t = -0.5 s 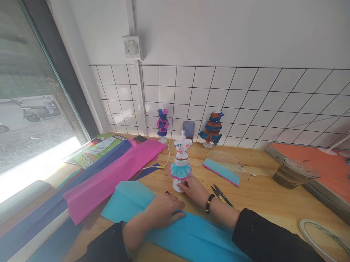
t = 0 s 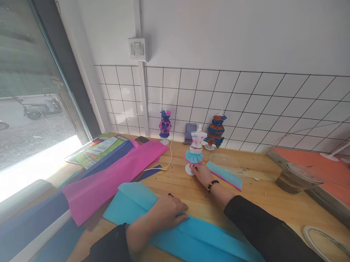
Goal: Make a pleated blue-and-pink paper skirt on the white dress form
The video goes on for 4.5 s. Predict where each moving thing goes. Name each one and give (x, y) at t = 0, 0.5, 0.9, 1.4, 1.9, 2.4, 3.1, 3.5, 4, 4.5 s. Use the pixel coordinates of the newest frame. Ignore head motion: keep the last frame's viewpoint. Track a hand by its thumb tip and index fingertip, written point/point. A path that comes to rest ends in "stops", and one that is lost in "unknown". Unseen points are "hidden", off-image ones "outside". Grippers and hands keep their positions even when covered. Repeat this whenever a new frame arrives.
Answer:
large light blue crepe paper sheet: (186, 233) (186, 233) (186, 233) (186, 233) (188, 228) (188, 225) (193, 215) (202, 216) (197, 187) (194, 179)
scissors and yellow utility knife: (235, 210) (235, 210) (235, 210) (229, 202) (237, 212) (244, 195) (246, 198) stops
left hand: (188, 218)/(186, 213) (187, 218)/(184, 215) (185, 210)/(183, 210) (186, 207)/(182, 211) (185, 208)/(183, 211) (184, 204)/(182, 208) (182, 197)/(181, 195) (169, 193)/(170, 189) (157, 173)/(162, 172) (152, 171)/(158, 168)
right hand: (191, 166)/(191, 170) (194, 165)/(193, 166) (203, 176)/(199, 172) (227, 206)/(223, 198) (238, 216)/(230, 207) (244, 198)/(239, 193) (225, 218)/(218, 213) (244, 217)/(236, 210) (238, 196)/(231, 187) (246, 193)/(240, 188)

